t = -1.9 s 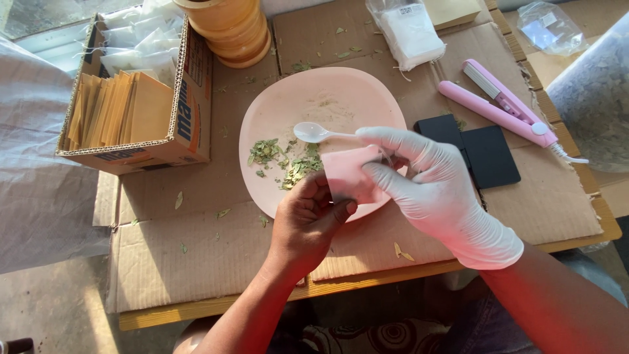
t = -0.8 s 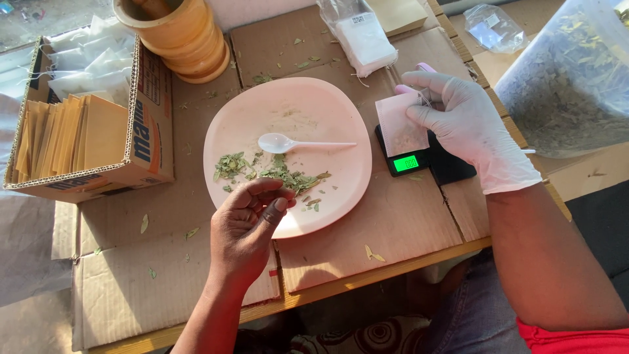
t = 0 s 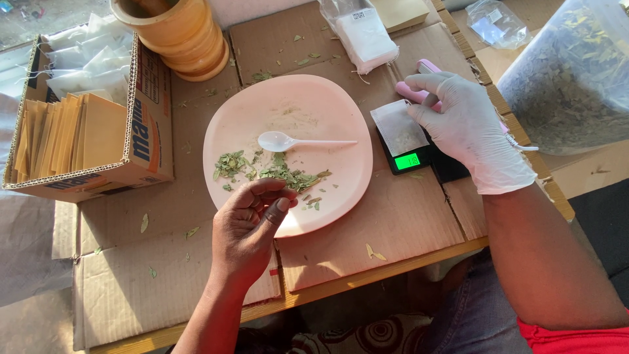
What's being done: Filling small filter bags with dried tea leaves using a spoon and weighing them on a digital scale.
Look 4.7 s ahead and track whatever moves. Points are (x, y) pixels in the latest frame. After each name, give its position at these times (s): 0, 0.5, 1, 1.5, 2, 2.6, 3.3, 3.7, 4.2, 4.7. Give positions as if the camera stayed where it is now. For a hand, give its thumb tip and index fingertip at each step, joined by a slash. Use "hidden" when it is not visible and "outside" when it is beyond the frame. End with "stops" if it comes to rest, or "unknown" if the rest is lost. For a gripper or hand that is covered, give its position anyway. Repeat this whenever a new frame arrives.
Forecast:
small white filter bag with tea leaves: (399, 128) (399, 128) (399, 128) (399, 128) (399, 128) (399, 128) (396, 128) (397, 121) (300, 168) (279, 178)
left hand: (287, 202)/(285, 185) (287, 202)/(284, 184) (287, 201)/(286, 185) (288, 202)/(288, 187) (290, 203)/(289, 189) (288, 201)/(287, 185) (289, 201)/(287, 187) (289, 199)/(289, 185) (315, 202)/(280, 150) (278, 186)/(268, 175)
right hand: (407, 114)/(400, 83) (406, 89)/(417, 70) (407, 90)/(418, 70) (403, 89)/(415, 79) (403, 93)/(419, 106) (415, 110)/(421, 108) (401, 109)/(399, 94) (415, 99)/(403, 76) (322, 167)/(317, 137) (306, 180)/(297, 155)

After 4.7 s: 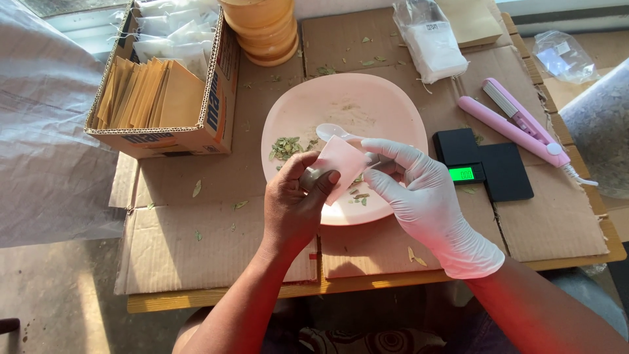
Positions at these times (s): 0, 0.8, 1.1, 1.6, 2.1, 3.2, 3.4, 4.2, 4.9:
small white filter bag with tea leaves: (337, 168) (342, 184) (343, 171) (352, 171) (348, 174) (307, 160) stops
left hand: (336, 175)/(328, 163) (336, 180)/(335, 190) (356, 193)/(331, 150) (354, 191)/(348, 159) (343, 189)/(341, 165) (295, 166)/(303, 151) (296, 168)/(311, 149) stops
right hand: (367, 173)/(362, 148) (351, 181)/(347, 166) (362, 172)/(360, 163) (367, 168)/(366, 164) (365, 175)/(357, 172) (386, 156)/(373, 145) stops

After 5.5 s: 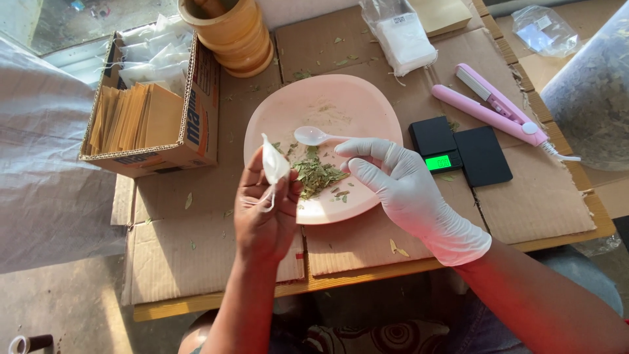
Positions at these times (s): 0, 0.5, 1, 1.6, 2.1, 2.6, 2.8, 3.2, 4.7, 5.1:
small white filter bag with tea leaves: (274, 164) (327, 174) (330, 180) (416, 115) (436, 122) (434, 127) stops
left hand: (282, 183)/(266, 151) (333, 195)/(307, 157) (339, 201)/(320, 170) (314, 203)/(304, 174) (304, 200)/(298, 175) (306, 200)/(300, 176) stops
right hand: (350, 163)/(337, 148) (337, 186)/(332, 160) (350, 178)/(343, 145) (443, 100)/(438, 70) (454, 103)/(435, 90) (445, 107)/(436, 92) (454, 106)/(434, 95) (476, 76)/(466, 70) (449, 111)/(437, 92) (445, 110)/(436, 90)

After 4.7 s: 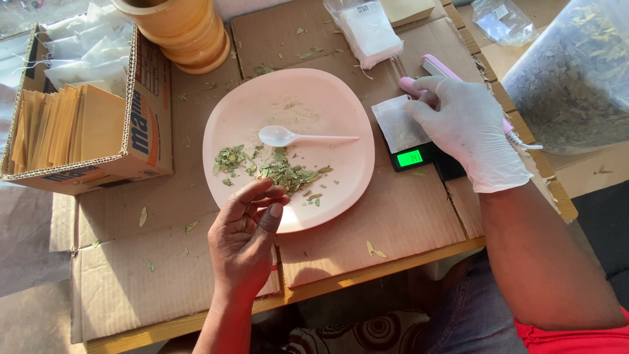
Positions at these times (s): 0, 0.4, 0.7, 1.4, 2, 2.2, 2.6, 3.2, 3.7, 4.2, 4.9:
small white filter bag with tea leaves: (400, 124) (399, 124) (397, 125) (410, 103) (410, 104) (411, 104) (404, 117) (400, 129) stops
right hand: (416, 103)/(403, 83) (411, 102)/(402, 81) (404, 99)/(402, 81) (432, 82)/(427, 56) (429, 82)/(427, 56) (428, 84)/(425, 57) (421, 95)/(407, 77) (427, 91)/(408, 87) (417, 88)/(410, 89) (424, 92)/(409, 84) (430, 97)/(415, 99)

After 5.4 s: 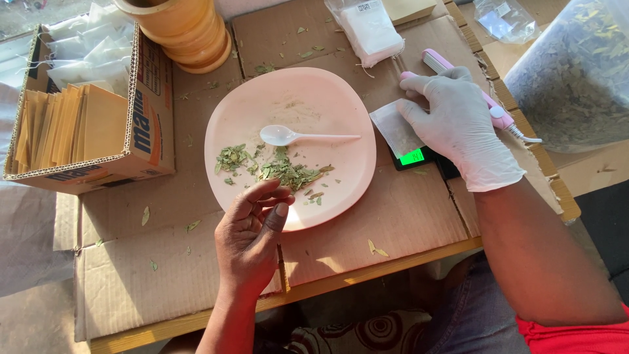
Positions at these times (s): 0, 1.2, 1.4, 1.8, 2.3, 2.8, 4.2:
small white filter bag with tea leaves: (398, 128) (320, 171) (310, 178) (292, 187) (292, 188) (294, 183) (246, 171)
left hand: (283, 207)/(278, 183) (332, 204)/(287, 155) (332, 197)/(287, 161) (294, 183)/(285, 183) (284, 184)/(284, 195) (314, 202)/(274, 160) (233, 188)/(246, 164)
right hand: (404, 104)/(397, 88) (336, 145)/(332, 131) (320, 156)/(320, 146) (309, 170)/(310, 156) (301, 179)/(300, 160) (312, 174)/(311, 166) (329, 149)/(320, 142)

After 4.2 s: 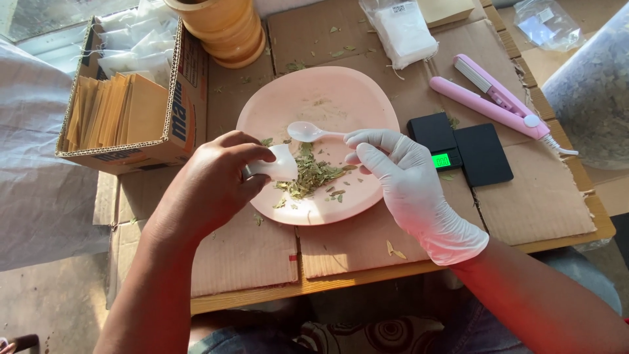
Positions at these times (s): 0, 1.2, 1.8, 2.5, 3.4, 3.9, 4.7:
small white filter bag with tea leaves: (273, 164) (280, 166) (280, 165) (277, 165) (310, 177) (298, 170) (317, 179)
left hand: (260, 179)/(274, 158) (267, 172)/(279, 164) (267, 169)/(279, 166) (263, 171)/(275, 162) (310, 190)/(305, 165) (306, 189)/(291, 157) (308, 185)/(314, 163)
right hand: (355, 148)/(347, 141) (354, 150)/(347, 144) (356, 149)/(347, 144) (356, 149)/(347, 144) (335, 172)/(332, 152) (330, 176)/(321, 154) (338, 167)/(329, 156)

